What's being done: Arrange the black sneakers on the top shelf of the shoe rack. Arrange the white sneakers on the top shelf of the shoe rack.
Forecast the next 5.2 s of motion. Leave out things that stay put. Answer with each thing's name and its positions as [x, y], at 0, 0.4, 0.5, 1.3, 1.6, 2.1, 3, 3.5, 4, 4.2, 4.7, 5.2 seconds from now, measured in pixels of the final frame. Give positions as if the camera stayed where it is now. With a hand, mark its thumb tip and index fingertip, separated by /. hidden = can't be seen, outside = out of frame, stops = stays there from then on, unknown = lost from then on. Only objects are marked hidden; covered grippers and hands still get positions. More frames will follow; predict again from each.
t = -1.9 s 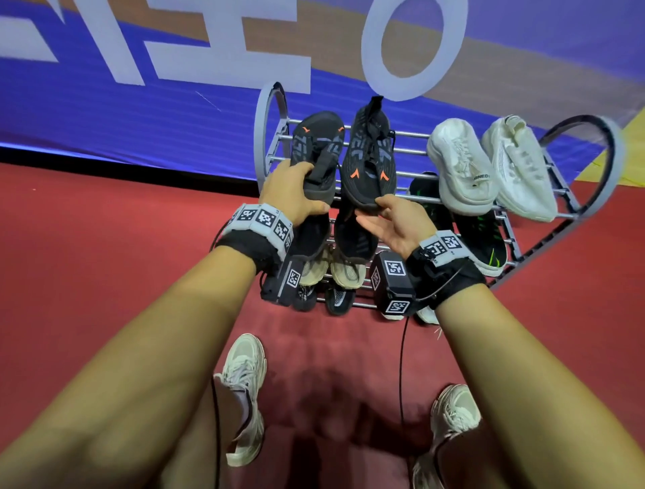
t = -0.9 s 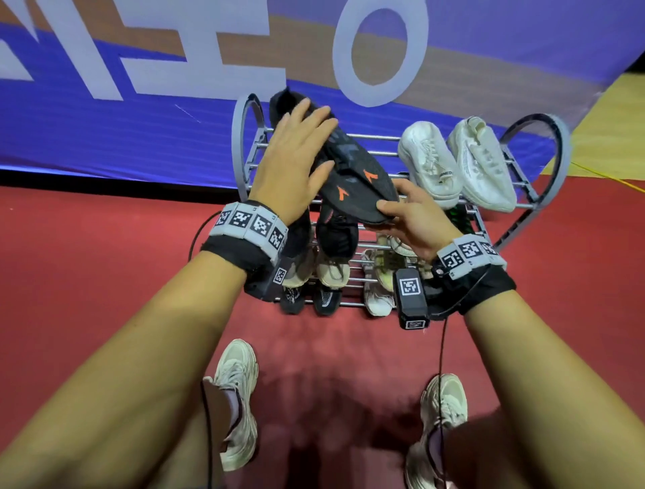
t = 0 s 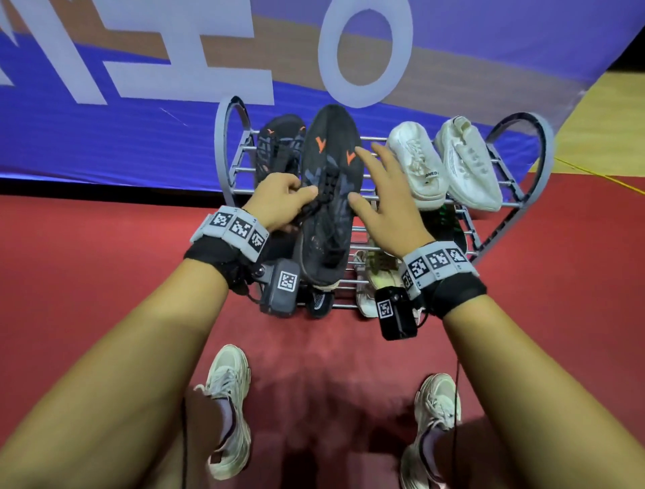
black sneaker with orange toe marks: [330, 192] [337, 169] [342, 168] [336, 164] [332, 159] [326, 156] stops
white sneaker: [469, 163] [469, 163] [469, 163] [469, 163] [469, 163] [469, 163] [469, 163] [471, 162] [475, 157] [461, 142] [414, 180] [395, 228]
left hand: [316, 186]/[299, 200] [318, 158]/[315, 175] [311, 158]/[304, 163] [294, 190]/[281, 154] [298, 189]/[279, 155] [298, 189]/[280, 154] [417, 199]/[420, 169] [429, 211]/[435, 189] [439, 184]/[443, 162] [445, 163]/[447, 133] [387, 170]/[384, 139] [385, 210]/[365, 224]
right hand: [352, 195]/[358, 149] [349, 211]/[353, 184] [353, 203]/[357, 183] [342, 163]/[343, 172] [310, 195]/[330, 166] [303, 192]/[325, 164] [477, 202]/[478, 181] [471, 201]/[491, 196] [494, 212]/[499, 194] [492, 210]/[498, 188] [479, 206]/[479, 167] [463, 196]/[440, 170]

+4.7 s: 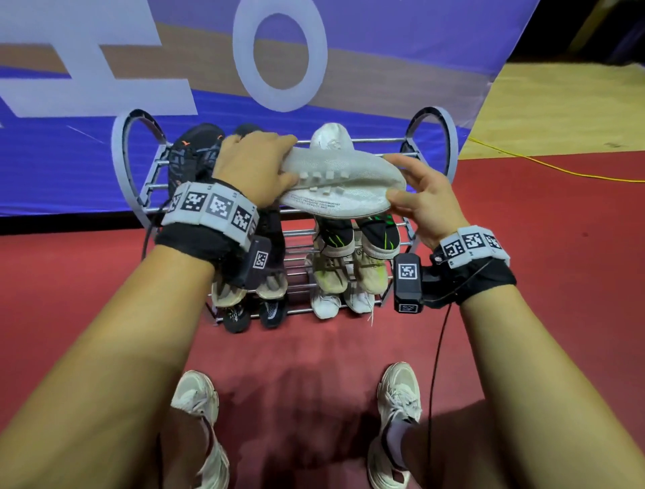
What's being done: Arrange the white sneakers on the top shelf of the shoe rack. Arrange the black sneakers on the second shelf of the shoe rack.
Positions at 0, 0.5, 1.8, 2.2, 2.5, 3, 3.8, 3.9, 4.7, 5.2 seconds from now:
white sneaker: [332, 143] [332, 143] [338, 162] stops
white sneaker: [328, 181] [316, 230] [391, 164] stops
black sneaker with red heel tab: [253, 242] [253, 242] [253, 242] [253, 242] [253, 242] [253, 242] [253, 242] [253, 242] [257, 240] [269, 244]
left hand: [297, 175]/[292, 143] [301, 214]/[284, 230] [359, 202]/[341, 163] [357, 202]/[341, 167] [361, 196]/[344, 169] [356, 205]/[340, 170] [241, 263]/[238, 247] [230, 268]/[226, 253] [229, 281]/[228, 263] [241, 247]/[242, 227]
right hand: [390, 200]/[383, 163] [376, 192]/[350, 169] [408, 178]/[401, 168] [382, 202]/[403, 173] [384, 195]/[406, 167] [386, 200]/[400, 167] [295, 257]/[290, 243] [290, 260]/[285, 246] [266, 262]/[273, 258] [304, 263]/[292, 248]

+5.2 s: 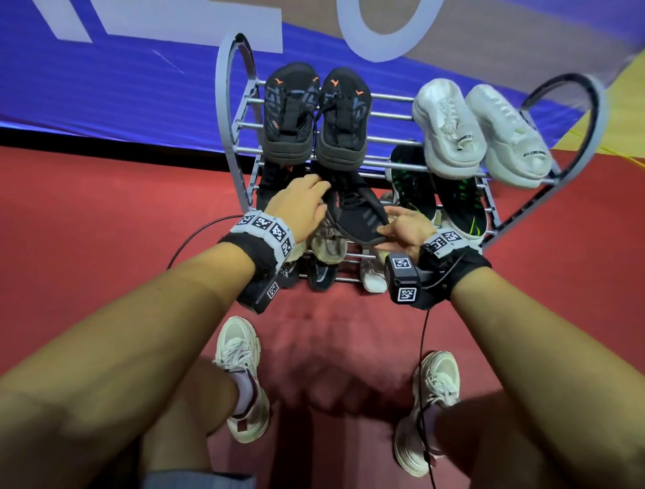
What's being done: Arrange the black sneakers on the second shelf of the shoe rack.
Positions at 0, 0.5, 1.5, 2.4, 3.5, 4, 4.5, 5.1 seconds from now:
black sneaker with red heel tab: [353, 207] [375, 225] [355, 232] [333, 200] [327, 185] stops
black sneaker with red heel tab: [277, 184] [277, 184] [277, 184] [277, 184] [282, 190] [293, 205] [312, 233] [300, 252]
left hand: [322, 204]/[325, 184] [351, 216]/[356, 186] [346, 219]/[341, 232] [302, 227]/[279, 185] [294, 214]/[266, 180] [301, 203]/[271, 177] [292, 216]/[309, 179] [314, 234]/[290, 230]
right hand: [381, 233]/[372, 214] [432, 242]/[407, 212] [364, 248]/[369, 218] [342, 197]/[348, 194] [298, 194]/[304, 205] [307, 218]/[301, 206] [343, 236]/[318, 212] [344, 217]/[329, 192]

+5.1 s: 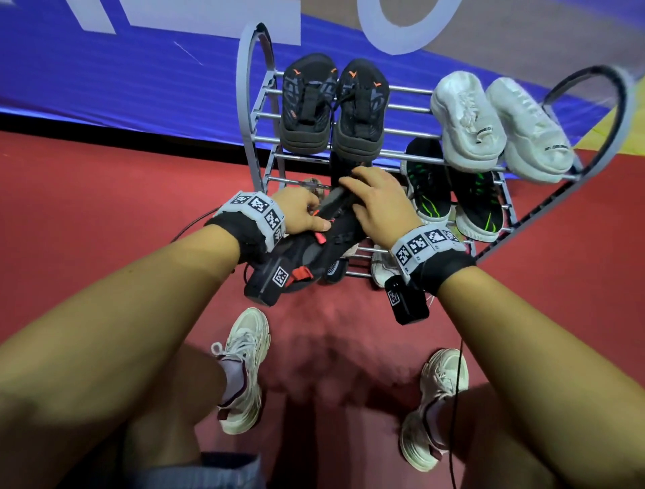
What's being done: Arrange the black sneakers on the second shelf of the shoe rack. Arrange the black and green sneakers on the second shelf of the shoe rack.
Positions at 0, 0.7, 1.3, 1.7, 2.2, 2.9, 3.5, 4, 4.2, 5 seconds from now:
black sneaker with red heel tab: [348, 167] [348, 167] [348, 167] [348, 167] [348, 167] [337, 174] [343, 183] [349, 190] [346, 175] [346, 188]
black sneaker with red heel tab: [314, 242] [315, 213] [301, 192] [298, 189] [299, 187] [301, 187] [301, 182] stops
left hand: [328, 225]/[305, 220] [312, 192]/[300, 212] [294, 207]/[295, 205] [291, 199]/[288, 195] [294, 220]/[285, 182] [307, 218]/[295, 188] [314, 210]/[294, 188] [342, 200]/[335, 175] [369, 204]/[367, 182] [431, 238]/[434, 208]
right hand: [359, 208]/[345, 183] [324, 234]/[315, 213] [317, 183]/[319, 183] [307, 206]/[314, 192] [298, 227]/[305, 187] [313, 215]/[324, 172] [322, 214]/[343, 188] [344, 223]/[363, 189] [378, 222]/[387, 197] [465, 240]/[491, 217]

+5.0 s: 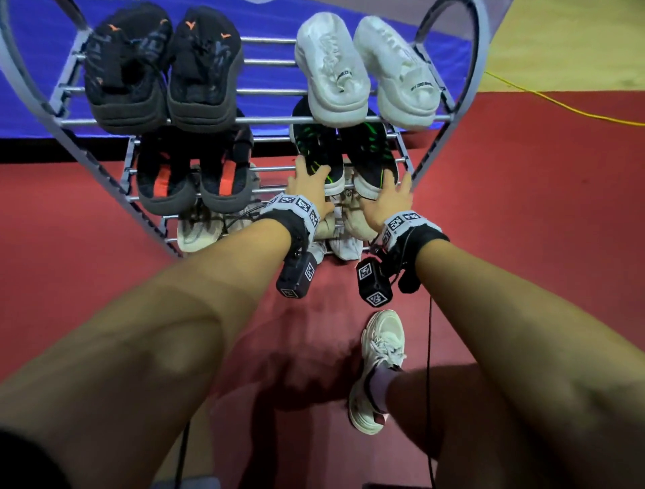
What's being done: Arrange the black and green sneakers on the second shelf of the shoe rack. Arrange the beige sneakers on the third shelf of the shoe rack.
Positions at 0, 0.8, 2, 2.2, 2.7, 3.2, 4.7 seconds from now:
beige sneaker: [242, 217] [242, 217] [242, 217] [242, 217] [240, 224] [244, 225] [274, 270]
left hand: [329, 206]/[327, 173] [323, 190]/[327, 186] [241, 246]/[240, 229] [208, 254]/[208, 234] [222, 257]/[229, 229] [231, 247]/[238, 239] [277, 269]/[252, 265]
right hand: [363, 202]/[385, 172] [382, 187]/[391, 182] [280, 239]/[274, 236] [267, 244]/[263, 238] [247, 234]/[253, 226] [245, 243]/[249, 243] [290, 239]/[270, 226]

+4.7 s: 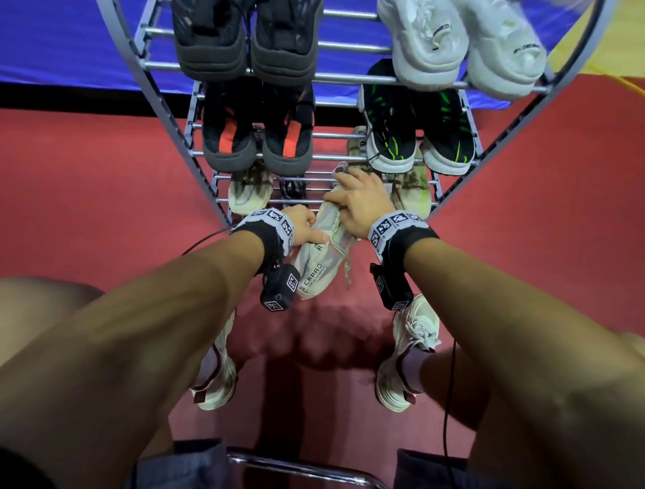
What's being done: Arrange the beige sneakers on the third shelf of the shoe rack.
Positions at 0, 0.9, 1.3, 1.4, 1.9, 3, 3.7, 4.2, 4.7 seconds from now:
beige sneaker: [326, 240] [308, 213] [308, 196] [305, 193] [295, 194] [292, 192] [298, 186] stops
beige sneaker: [250, 190] [250, 190] [250, 190] [250, 190] [250, 190] [247, 186] [250, 192] [256, 201] [273, 218]
left hand: [328, 240]/[305, 232] [310, 202]/[295, 212] [283, 202]/[269, 193] [291, 208]/[278, 190] [296, 214]/[284, 193] [256, 206]/[256, 188] [238, 214]/[238, 203] [251, 229]/[247, 224] [259, 216]/[266, 185]
right hand: [345, 211]/[326, 195] [323, 243]/[319, 224] [321, 213]/[314, 200] [316, 205]/[315, 190] [293, 216]/[309, 183] [290, 190]/[301, 189] [256, 213]/[255, 199] [259, 226]/[268, 217] [313, 229]/[296, 210]

